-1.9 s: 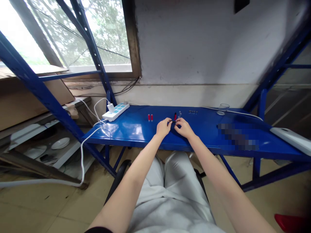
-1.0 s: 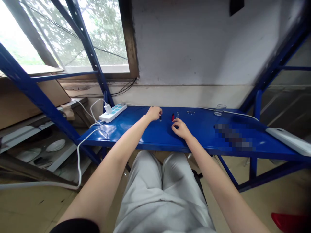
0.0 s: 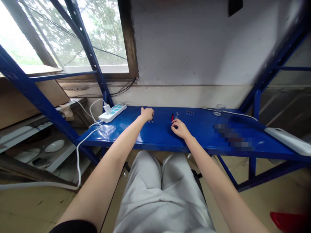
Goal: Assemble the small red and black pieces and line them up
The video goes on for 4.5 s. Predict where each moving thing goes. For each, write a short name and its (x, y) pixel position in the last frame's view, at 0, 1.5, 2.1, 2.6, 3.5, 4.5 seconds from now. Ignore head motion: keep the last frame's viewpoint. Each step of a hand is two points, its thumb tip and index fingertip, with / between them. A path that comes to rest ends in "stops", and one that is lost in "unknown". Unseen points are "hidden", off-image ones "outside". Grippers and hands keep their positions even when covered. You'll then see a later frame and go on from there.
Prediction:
small red cylindrical piece: (173, 119) hidden (169, 120) (168, 121) stops
left hand: (150, 117)/(153, 116) (172, 122)/(174, 113) (169, 120)/(170, 120) (166, 122)/(166, 121) stops
right hand: (172, 127)/(172, 129) (178, 125)/(175, 122) (173, 123)/(174, 120) (173, 123)/(174, 120) (175, 124)/(173, 123) (178, 118)/(179, 119)

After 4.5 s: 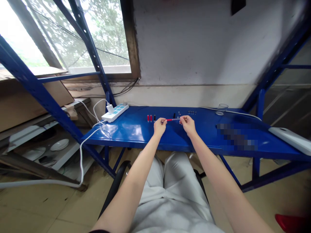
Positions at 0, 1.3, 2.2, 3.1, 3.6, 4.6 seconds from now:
small red cylindrical piece: (169, 120) (175, 122) (174, 123) (175, 121) (162, 117) (158, 118)
left hand: (166, 121)/(166, 121) (172, 124)/(173, 122) (173, 124)/(172, 122) (174, 121)/(174, 121) (162, 115)/(164, 115) (156, 116)/(158, 117)
right hand: (180, 117)/(181, 119) (178, 119)/(179, 120) (178, 122)/(175, 121) (179, 124)/(176, 119) (177, 126)/(174, 119) (177, 126)/(173, 120)

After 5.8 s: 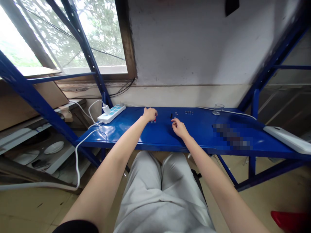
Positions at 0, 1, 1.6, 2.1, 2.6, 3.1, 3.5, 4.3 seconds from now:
small black cylindrical piece: (172, 116) hidden (169, 121) (167, 121) (168, 121) (167, 120) (168, 120) (172, 119)
left hand: (155, 117)/(157, 116) (169, 119)/(172, 114) (168, 122)/(168, 121) (166, 122)/(165, 122) (166, 122)/(165, 123) (165, 122)/(164, 122) (165, 121)/(165, 119) (169, 123)/(169, 118)
right hand: (175, 126)/(171, 122) (181, 123)/(178, 121) (175, 124)/(174, 121) (171, 121)/(172, 118) (175, 118)/(176, 118) (177, 115)/(178, 118) stops

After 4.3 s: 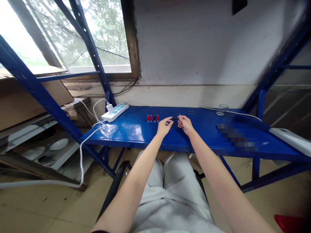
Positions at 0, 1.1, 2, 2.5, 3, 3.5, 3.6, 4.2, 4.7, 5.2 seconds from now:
small black cylindrical piece: (175, 118) (176, 118) (162, 117) stops
left hand: (172, 122)/(172, 118) (174, 118)/(174, 117) (162, 115)/(162, 116) (162, 115)/(161, 116) (162, 112)/(162, 112) (160, 118)/(161, 123) (159, 118)/(160, 123) (158, 119)/(160, 124) stops
right hand: (178, 114)/(180, 118) (177, 114)/(177, 118) (175, 117)/(176, 119) (175, 117)/(176, 119) (175, 117)/(176, 119) (175, 119)/(175, 120) (175, 118)/(175, 120) (175, 119)/(175, 120) (174, 120)/(173, 122) (161, 123)/(163, 122)

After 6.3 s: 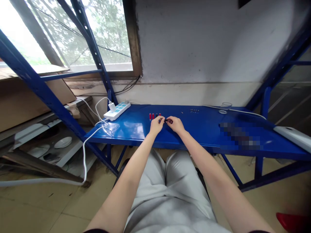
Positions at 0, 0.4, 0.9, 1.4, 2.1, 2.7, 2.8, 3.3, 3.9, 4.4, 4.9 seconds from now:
right hand: (168, 122)/(166, 121) (173, 118)/(170, 121) (173, 115)/(173, 123) (172, 115)/(172, 124) (172, 115)/(172, 123) (171, 116)/(172, 124) (171, 116)/(172, 124) (172, 115)/(173, 124) (172, 115)/(173, 124) (172, 115)/(172, 124) (176, 114)/(176, 123)

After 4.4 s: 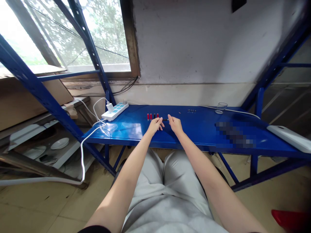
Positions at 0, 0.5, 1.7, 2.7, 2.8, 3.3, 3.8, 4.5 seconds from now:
small black cylindrical piece: (164, 120) (160, 119) (163, 121) (175, 115) stops
left hand: (162, 117)/(162, 123) (158, 116)/(159, 121) (163, 119)/(164, 121) (161, 121)/(163, 124) (162, 121)/(163, 124) (162, 121)/(163, 124) (162, 122)/(164, 124) (152, 117)/(154, 116)
right hand: (169, 115)/(170, 124) (173, 114)/(174, 123) (162, 124)/(163, 125) (174, 117)/(175, 118) (174, 116)/(175, 117) (173, 116)/(174, 117) (175, 117)/(175, 117) (175, 119)/(176, 118)

